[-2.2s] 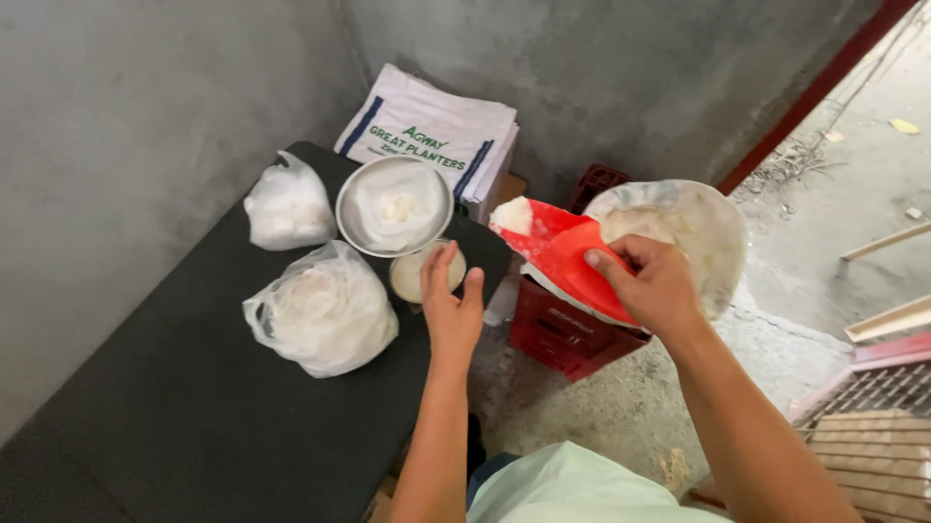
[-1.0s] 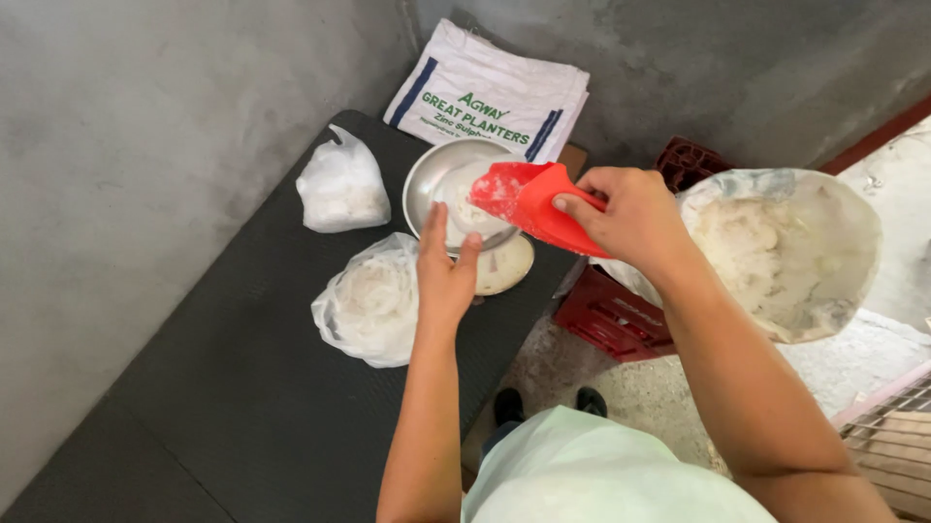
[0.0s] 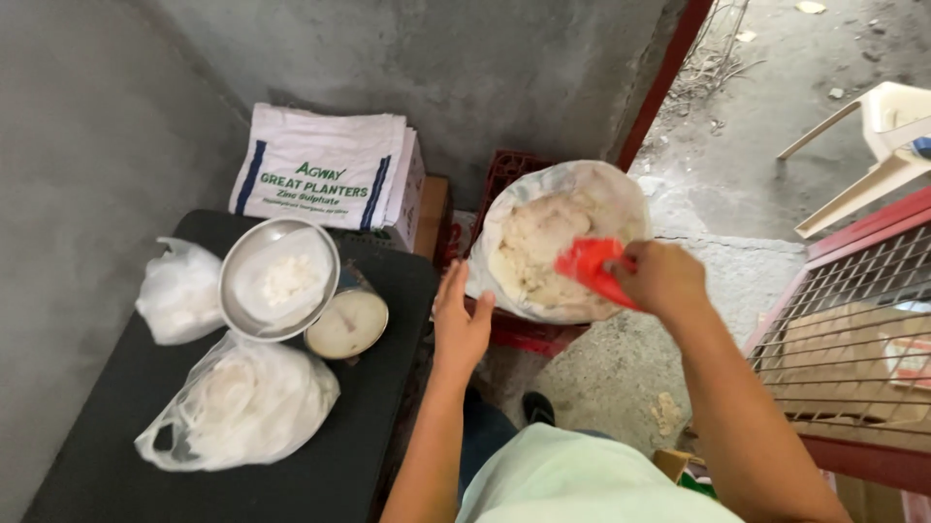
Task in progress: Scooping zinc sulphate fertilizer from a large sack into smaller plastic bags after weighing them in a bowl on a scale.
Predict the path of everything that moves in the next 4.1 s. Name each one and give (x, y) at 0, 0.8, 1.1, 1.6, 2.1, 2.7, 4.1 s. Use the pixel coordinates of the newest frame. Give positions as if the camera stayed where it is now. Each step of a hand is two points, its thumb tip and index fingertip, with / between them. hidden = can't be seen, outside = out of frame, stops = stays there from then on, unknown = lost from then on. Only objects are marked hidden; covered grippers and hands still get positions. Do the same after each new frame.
red plastic scoop: (599, 270) (581, 227) (555, 241) (586, 267) (566, 268) (546, 256) (558, 250)
left hand: (489, 294)/(462, 263) (495, 290)/(464, 268) (485, 281)/(463, 265) (514, 298)/(504, 317) (506, 275)/(499, 297) (478, 269)/(480, 278) (484, 315)/(474, 309)
right hand: (607, 263)/(628, 264) (579, 242)/(580, 241) (575, 240)/(579, 238) (586, 269)/(603, 266) (565, 272)/(583, 269) (549, 269)/(568, 270) (565, 262)/(583, 260)

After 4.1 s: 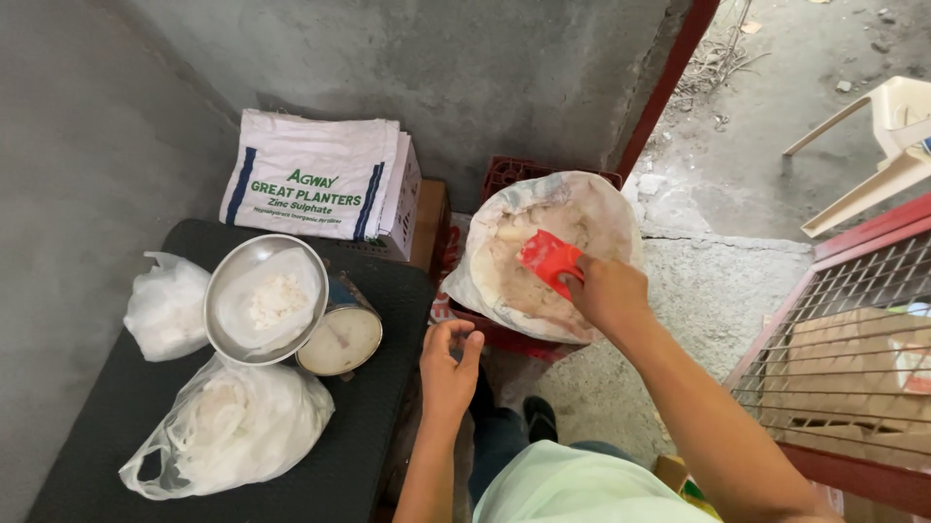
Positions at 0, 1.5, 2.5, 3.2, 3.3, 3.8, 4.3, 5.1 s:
red plastic scoop: (556, 263) (381, 278) (246, 237) (290, 263) (337, 247) (567, 256) (539, 251) (547, 262)
left hand: (478, 333)/(468, 326) (276, 365)/(252, 356) (240, 327)/(210, 313) (223, 332)/(160, 315) (226, 324)/(164, 301) (438, 301)/(404, 265) (498, 315)/(465, 286) (491, 317)/(456, 289)
right hand: (562, 276)/(582, 274) (399, 281)/(420, 261) (220, 284)/(224, 282) (300, 260)/(325, 246) (354, 243)/(374, 244) (575, 269)/(597, 268) (546, 264)/(562, 260) (561, 273)/(578, 268)

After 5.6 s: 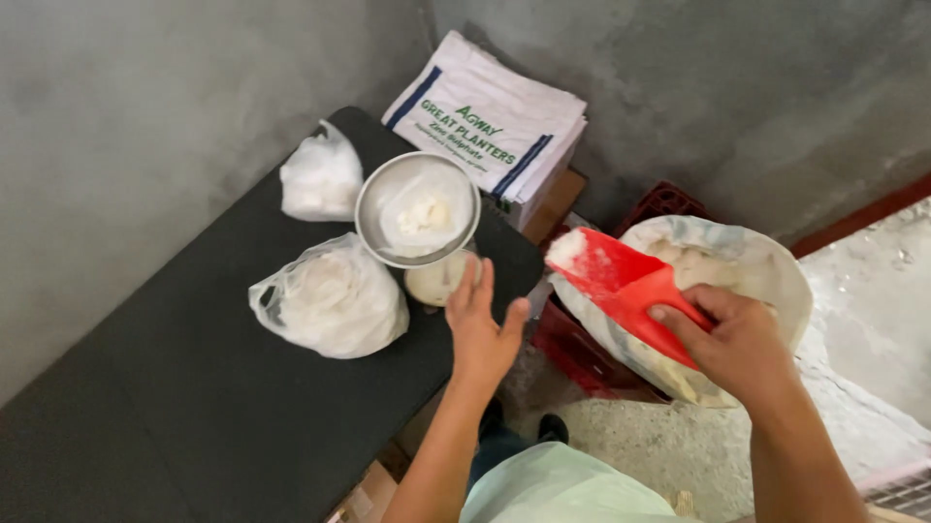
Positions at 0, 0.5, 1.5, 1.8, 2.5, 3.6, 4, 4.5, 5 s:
red plastic scoop: (631, 293) (458, 206) (634, 269) (737, 297) (869, 356) (865, 387) (857, 371) (734, 320) (692, 293)
left hand: (526, 303)/(487, 262) (433, 254)/(401, 225) (458, 286)/(433, 254) (623, 355)/(601, 323) (702, 382)/(734, 398) (710, 416)/(708, 409) (667, 393)/(662, 381) (625, 331)/(616, 311) (626, 299)/(616, 276)
right hand: (662, 311)/(676, 305) (458, 214)/(480, 202) (650, 274)/(660, 280) (759, 309)/(781, 313) (882, 363)/(918, 376) (889, 400)/(918, 406) (886, 391)/(920, 395) (737, 332)/(761, 335) (695, 303)/(713, 306)

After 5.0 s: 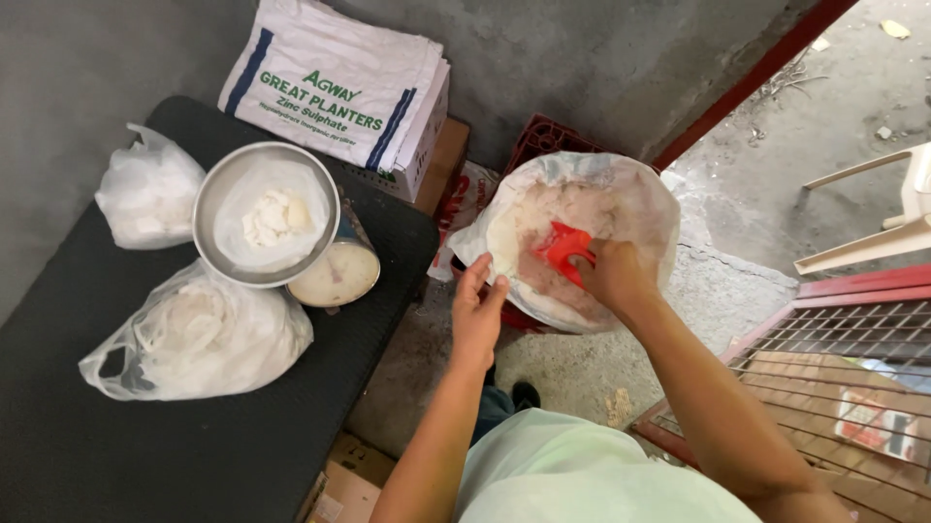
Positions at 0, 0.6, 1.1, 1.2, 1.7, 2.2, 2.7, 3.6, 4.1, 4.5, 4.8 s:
red plastic scoop: (569, 251) (598, 259) (623, 286) (603, 288) (357, 256) (236, 216) (389, 233) (602, 271) (614, 271) (605, 268) (579, 268)
left hand: (503, 279)/(490, 255) (526, 298)/(511, 271) (505, 347)/(479, 317) (476, 346)/(451, 318) (273, 306)/(236, 280) (258, 270)/(237, 246) (258, 307)/(203, 282) (548, 340)/(520, 306) (522, 335)/(494, 301) (499, 314)/(473, 279) (461, 302)/(437, 266)
right hand: (573, 262)/(590, 259) (609, 270)/(627, 267) (648, 291)/(663, 282) (631, 292)/(645, 282) (386, 249)/(420, 226) (267, 224)/(286, 194) (418, 223)/(442, 212) (604, 284)/(625, 282) (625, 279)/(641, 273) (606, 276)/(627, 272) (581, 276)/(600, 277)

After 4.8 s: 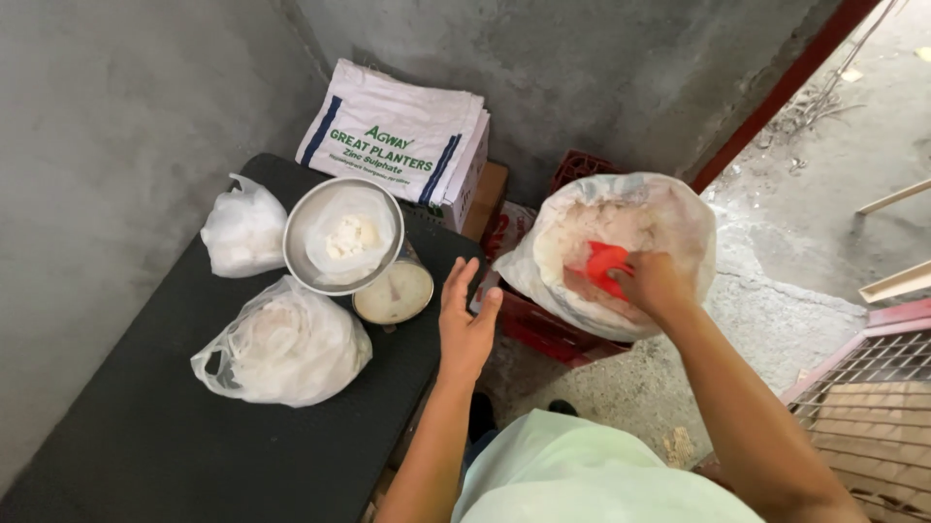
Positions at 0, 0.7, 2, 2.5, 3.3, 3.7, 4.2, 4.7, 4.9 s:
red plastic scoop: (607, 267) (515, 222) (620, 217) (635, 261) (645, 263) stops
left hand: (497, 291)/(475, 262) (350, 291)/(311, 270) (513, 281)/(486, 251) (620, 306)/(593, 268) (356, 299)/(319, 279) (349, 266)/(331, 249) (281, 252)/(284, 233) (250, 239)/(264, 210) (272, 249)/(281, 232)
right hand: (609, 275)/(629, 276) (525, 234)/(545, 221) (640, 224)/(655, 235) (639, 268)/(659, 266) (382, 235)/(383, 206) (361, 205)/(367, 197) (352, 178)/(355, 176) (378, 154)/(375, 150) (374, 187)/(373, 187)

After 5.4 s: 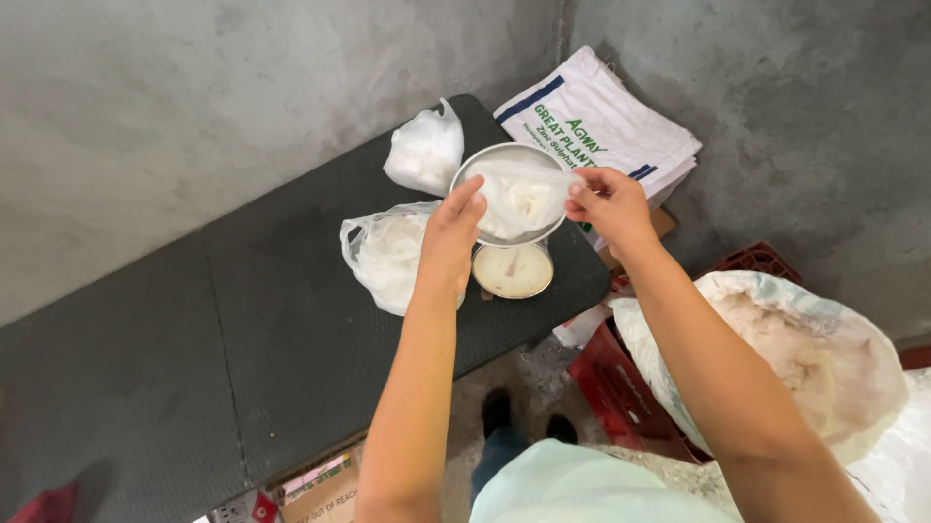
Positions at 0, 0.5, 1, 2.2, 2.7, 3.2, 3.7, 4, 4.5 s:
small clear plastic bag of powder: (518, 199) (533, 208) (533, 208) (553, 165) (523, 186) (525, 172) (516, 180) (510, 195) (509, 199)
left hand: (480, 200)/(481, 179) (441, 377)/(434, 351) (380, 427)/(366, 396) (528, 158)/(523, 151) (563, 246)/(528, 185) (526, 176)/(535, 166) (518, 197)/(491, 150) (513, 202)/(522, 195) (506, 211)/(498, 185)
right hand: (574, 186)/(573, 175) (629, 394)/(628, 373) (587, 420)/(592, 389) (551, 227)/(559, 200) (523, 185)/(529, 173) (552, 180)/(573, 124) (522, 188)/(522, 169) (480, 198)/(469, 167) (505, 221)/(504, 193)

